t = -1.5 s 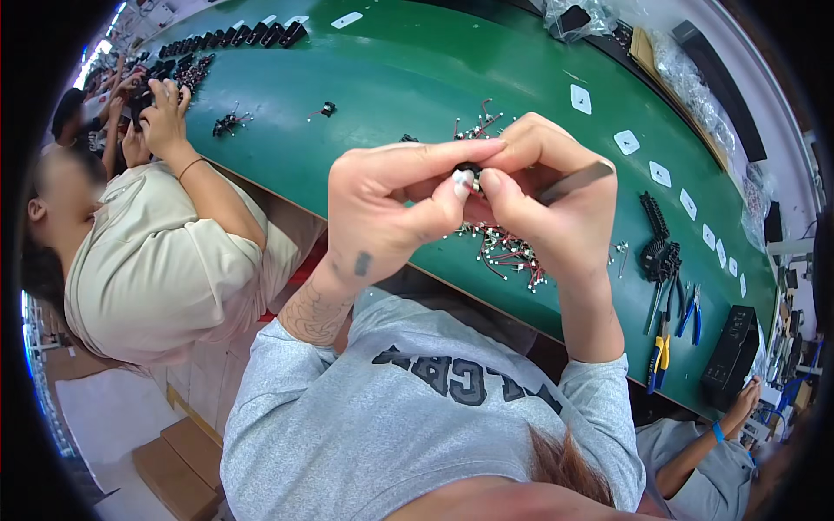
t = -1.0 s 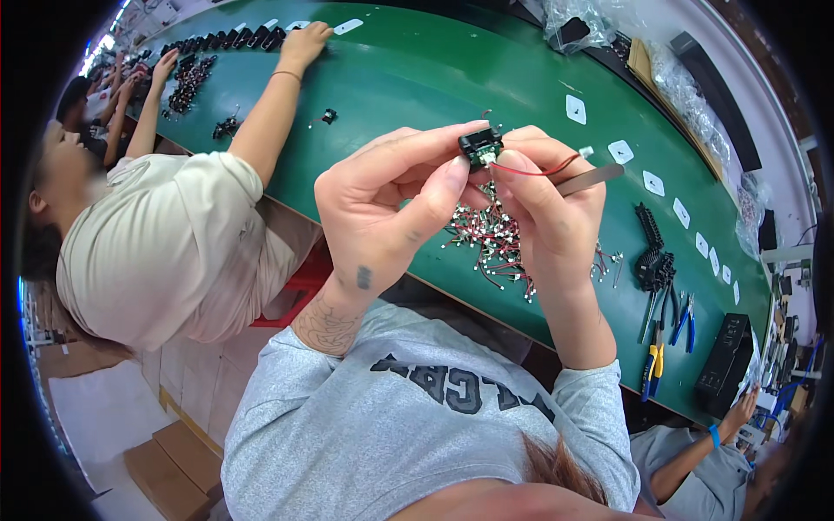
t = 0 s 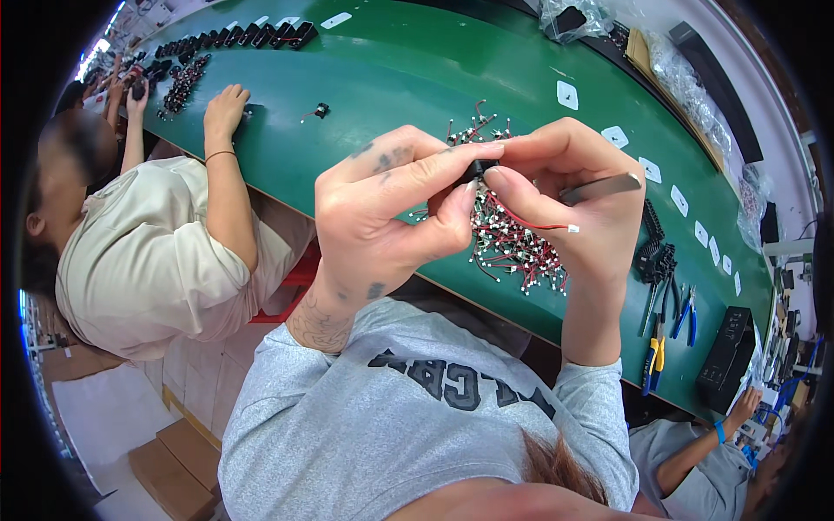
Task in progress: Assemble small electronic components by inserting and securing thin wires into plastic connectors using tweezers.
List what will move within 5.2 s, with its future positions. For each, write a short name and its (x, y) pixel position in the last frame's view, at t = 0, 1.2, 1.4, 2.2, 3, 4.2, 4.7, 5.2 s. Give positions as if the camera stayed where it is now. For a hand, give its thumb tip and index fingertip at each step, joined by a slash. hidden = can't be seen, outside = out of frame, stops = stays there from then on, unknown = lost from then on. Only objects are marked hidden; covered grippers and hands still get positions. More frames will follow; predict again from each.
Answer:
metal tweezers: (594, 190) (570, 181) (572, 180) (637, 181) (575, 194) (609, 230) (619, 236) (599, 211)
black connector with wired circuit board: (480, 171) (474, 159) (478, 163) (458, 146) (465, 165) hidden (500, 196) (484, 186)
left hand: (447, 197)/(493, 149) (457, 167)/(464, 147) (460, 172)/(468, 155) (457, 167)/(471, 124) (464, 190)/(481, 144) unknown
right hand: (496, 181)/(506, 162) (485, 176)/(489, 164) (487, 181)/(493, 173) (666, 146)/(598, 106) (527, 233)/(537, 173) (564, 269)/(571, 199) (585, 287)/(585, 217) (564, 254)/(548, 198)

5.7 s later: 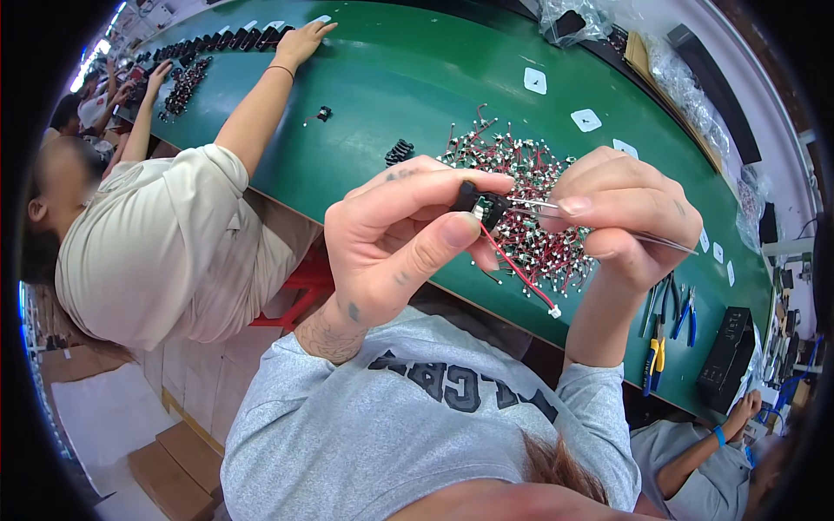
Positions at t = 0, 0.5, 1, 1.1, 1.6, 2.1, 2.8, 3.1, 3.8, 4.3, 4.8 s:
metal tweezers: (602, 224) (532, 210) (579, 179) (596, 179) (600, 159) (571, 264) (520, 293) (525, 285) (525, 289) (524, 291) (535, 293)
black connector with wired circuit board: (481, 204) (481, 205) (461, 183) (460, 188) (456, 166) (487, 232) (472, 258) (477, 253) (483, 251) (487, 255) (492, 261)
left hand: (471, 233)/(490, 184) (482, 229)/(500, 182) (466, 209)/(487, 154) (457, 213)/(480, 140) (456, 179)/(483, 137) (481, 241)/(495, 224) (467, 274)/(467, 252) (469, 270)/(468, 246) (478, 277)/(476, 251) unknown
right hand: (570, 248)/(569, 211) (546, 267)/(545, 210) (576, 188)/(532, 161) (597, 210)/(562, 163) (577, 171)/(563, 131) (554, 271)/(549, 244) (501, 292)/(503, 273) (509, 284)/(513, 266) (505, 287)/(505, 269) (505, 291)/(505, 271) (496, 289)/(497, 278)

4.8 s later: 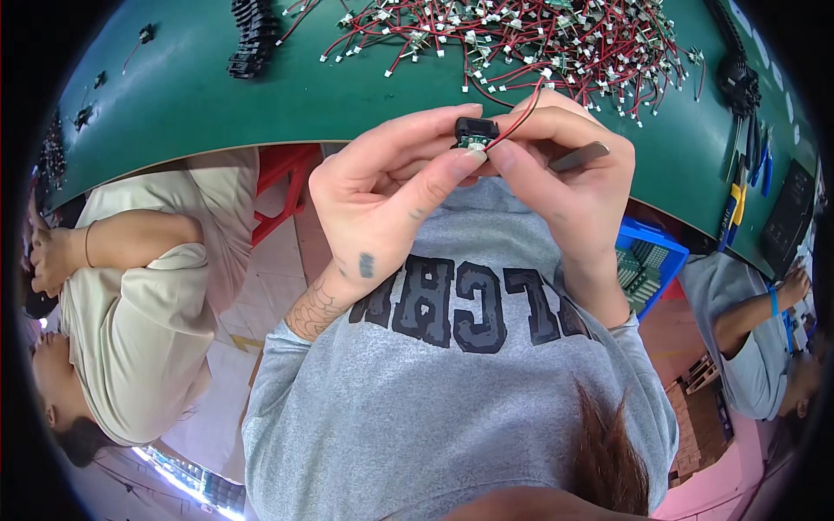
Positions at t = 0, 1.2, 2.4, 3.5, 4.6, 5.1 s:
metal tweezers: (573, 159) (555, 156) hidden hidden outside outside
black connector with wired circuit board: (476, 134) (475, 152) outside stops
black plastic connector housing: hidden hidden outside outside (258, 11) (287, 3)
small circuit board with red wire: hidden hidden hidden outside (277, 0) outside
left hand: (466, 167)/(465, 120) (467, 187)/(476, 144) outside (287, 15)/outside (278, 18)/outside (317, 18)/outside
right hand: (495, 154)/(492, 140) (492, 164)/(496, 163) outside outside outside outside

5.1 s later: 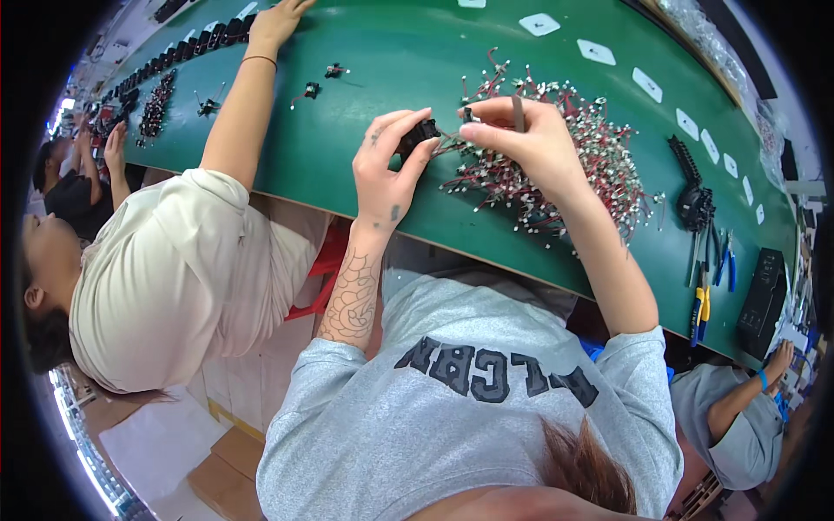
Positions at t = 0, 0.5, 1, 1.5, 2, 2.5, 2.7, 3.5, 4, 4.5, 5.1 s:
metal tweezers: (519, 113) (566, 182) (607, 261) (597, 265) (609, 251) (599, 259) (596, 259) (592, 273) (590, 275) (637, 263) (591, 286)
black plastic connector housing: (426, 130) (490, 198) (503, 224) (516, 234) (533, 241) (541, 232) (543, 232) (543, 252) (542, 256) (539, 247) (529, 276)
small circuit board with red wire: (439, 135) (491, 205) (503, 233) (517, 233) (536, 241) (542, 233) (545, 236) (540, 251) (541, 255) (541, 253) (528, 280)
left hand: (437, 148)/(431, 116) (475, 208)/(479, 187) (486, 225)/(495, 201) (499, 231)/(509, 208) (521, 241)/(524, 214) (531, 243)/(528, 209) (531, 246)/(534, 208) (529, 266)/(545, 228) (532, 262)/(548, 233) (544, 262)/(562, 237) (521, 278)/(545, 264)
right hand: (470, 139)/(470, 123) (524, 226)/(523, 183) (690, 241)/(597, 228) (582, 299)/(570, 250) (611, 283)/(576, 247) (584, 286)/(568, 247) (590, 285)/(570, 249) (596, 287)/(557, 261) (607, 277)/(563, 261) (642, 279)/(612, 257) (564, 306)/(558, 273)

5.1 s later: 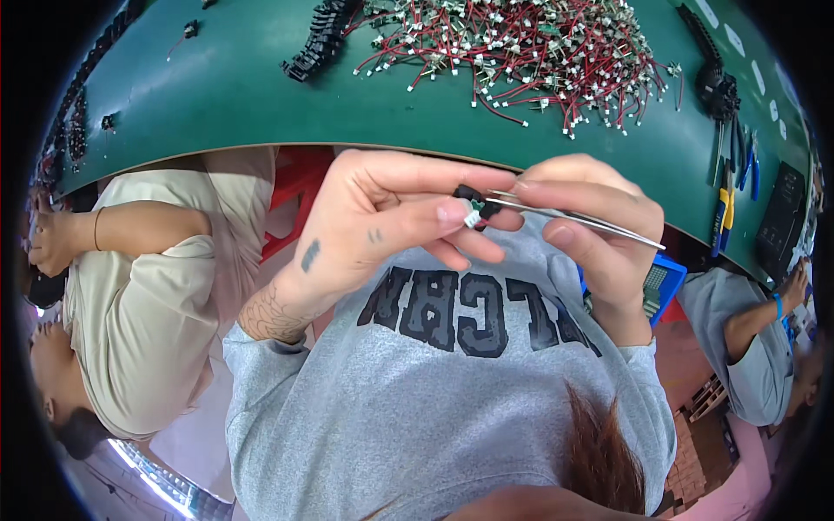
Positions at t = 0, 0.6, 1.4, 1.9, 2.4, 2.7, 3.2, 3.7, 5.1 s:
metal tweezers: (576, 219) (564, 267) (556, 281) (537, 287) (522, 281) (517, 279) (595, 227) (553, 203) (538, 216)
black plastic connector housing: (476, 204) (483, 238) (485, 244) (472, 241) (464, 234) (462, 232) (470, 214) (476, 225) (447, 215)
small circuit board with red wire: (474, 211) (490, 246) (487, 255) (476, 250) (472, 243) (471, 240) (470, 216) (476, 222) (443, 219)
left hand: (461, 213)/(501, 178) (476, 262)/(501, 226) (475, 260)/(502, 228) (466, 253)/(491, 228) (459, 251)/(480, 227) (457, 246)/(480, 226) (457, 224)/(482, 191) (454, 231)/(478, 177) (429, 220)/(452, 199)
right hand: (534, 247)/(520, 200) (534, 272)/(521, 243) (518, 275)/(507, 252) (500, 269)/(493, 251) (490, 265)/(484, 245) (489, 260)/(480, 241) (607, 226)/(561, 197) (523, 193)/(496, 201) (559, 234)/(520, 202)

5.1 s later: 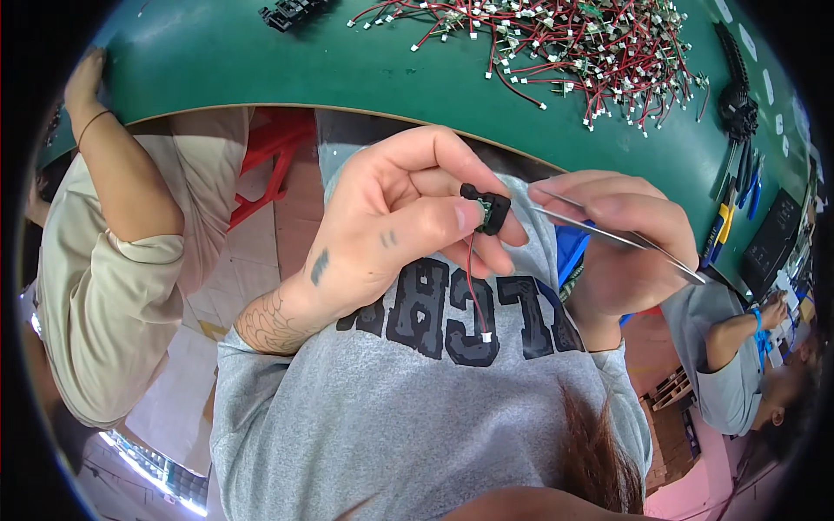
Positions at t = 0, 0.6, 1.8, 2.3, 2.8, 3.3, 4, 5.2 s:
metal tweezers: (618, 236) (553, 240) (550, 275) (654, 268) (623, 207) (619, 187) (582, 172) (586, 192)
black plastic connector housing: (486, 210) (414, 193) (455, 198) (459, 169) (575, 177) (579, 177) outside hidden
small circuit board with red wire: (481, 214) (422, 200) (464, 203) (453, 185) (577, 189) (575, 192) outside hidden
left hand: (466, 214)/(491, 189) (431, 218)/(444, 181) (462, 230)/(473, 183) (459, 190)/(478, 157) (521, 180)/(539, 125) (510, 203)/(518, 147) (298, 13)/outside (224, 3)/outside
right hand: (648, 267)/(589, 211) (500, 274)/(511, 218) (491, 270)/(499, 247) (638, 262)/(632, 216) (551, 203)/(568, 166) (545, 202)/(564, 188) (507, 157)/(507, 141) (541, 177)/(523, 167)

